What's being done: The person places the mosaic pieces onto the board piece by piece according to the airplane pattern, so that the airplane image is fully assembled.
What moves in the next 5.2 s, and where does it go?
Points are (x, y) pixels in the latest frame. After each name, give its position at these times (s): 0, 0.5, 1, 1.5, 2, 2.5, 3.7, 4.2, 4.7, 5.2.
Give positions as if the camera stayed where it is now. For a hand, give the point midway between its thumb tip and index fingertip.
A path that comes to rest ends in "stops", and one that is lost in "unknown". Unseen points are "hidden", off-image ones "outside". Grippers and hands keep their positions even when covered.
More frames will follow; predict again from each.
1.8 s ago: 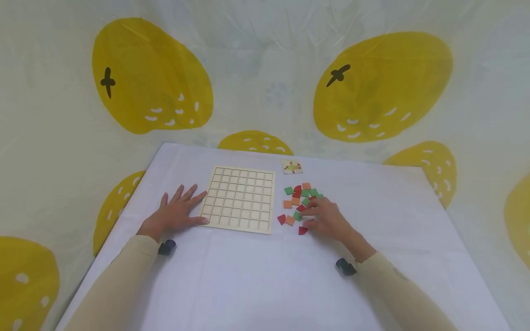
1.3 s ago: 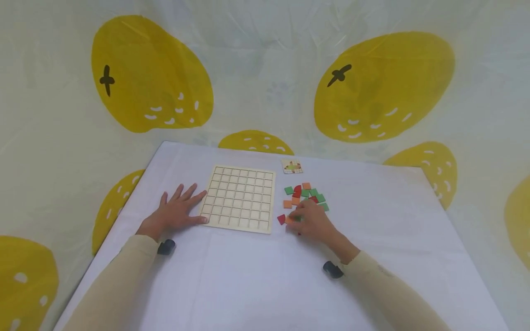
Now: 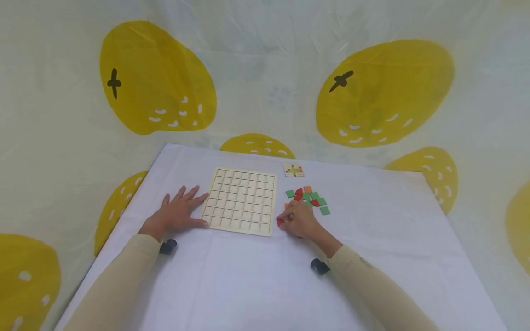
red quarter-circle tile: (280, 222) (280, 220) (279, 218) (278, 213) (274, 209) (272, 205) (270, 195) (270, 192) stops
right hand: (283, 224) (282, 223) (282, 222) (280, 215) (277, 211) (275, 206) (273, 196) (272, 195) stops

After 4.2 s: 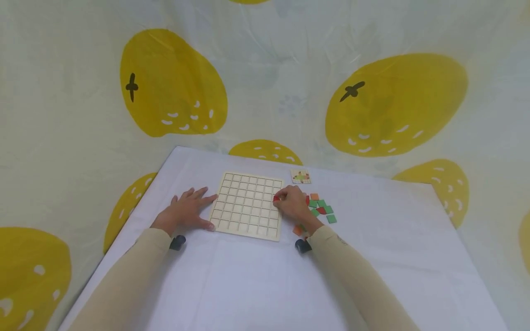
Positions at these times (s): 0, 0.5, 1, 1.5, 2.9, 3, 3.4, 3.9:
right hand: (279, 200) (278, 197) (278, 197) (278, 197) (298, 198) (300, 199) (310, 202) (320, 202)

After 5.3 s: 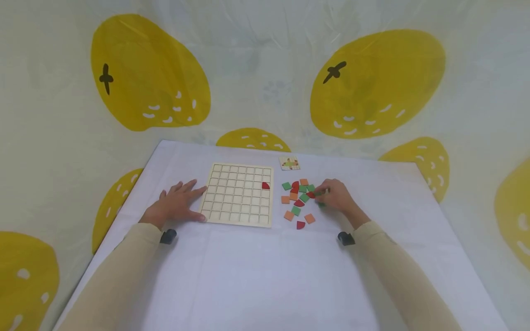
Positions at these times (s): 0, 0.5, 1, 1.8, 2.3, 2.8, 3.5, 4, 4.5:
orange square tile: (310, 219) (310, 219) (310, 219) (309, 221) (307, 221) (305, 216) (294, 212) (287, 210) (283, 208)
right hand: (319, 196) (319, 209) (316, 218) (315, 222) (315, 222) (310, 218) (299, 214) (294, 212) (289, 210)

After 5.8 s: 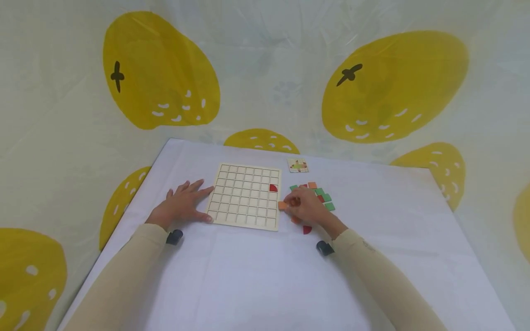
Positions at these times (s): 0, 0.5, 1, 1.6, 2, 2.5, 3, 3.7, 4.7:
orange square tile: (282, 206) (280, 202) (277, 201) (276, 199) (275, 197) stops
right hand: (289, 207) (287, 204) (285, 202) (282, 200) (281, 199) (280, 197) (279, 195) (279, 195) (296, 198)

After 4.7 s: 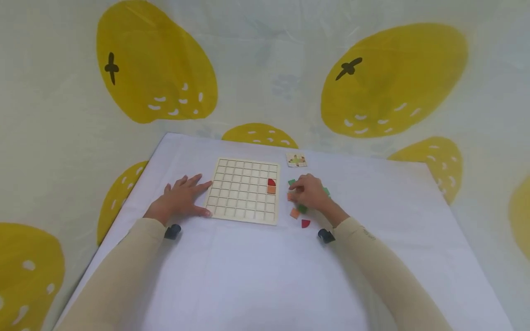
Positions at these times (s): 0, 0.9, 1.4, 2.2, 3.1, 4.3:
red quarter-circle tile: hidden (304, 201) (304, 200) (303, 199) (296, 198) (285, 198)
right hand: (294, 193) (312, 201) (308, 200) (306, 200) (298, 200) (287, 199)

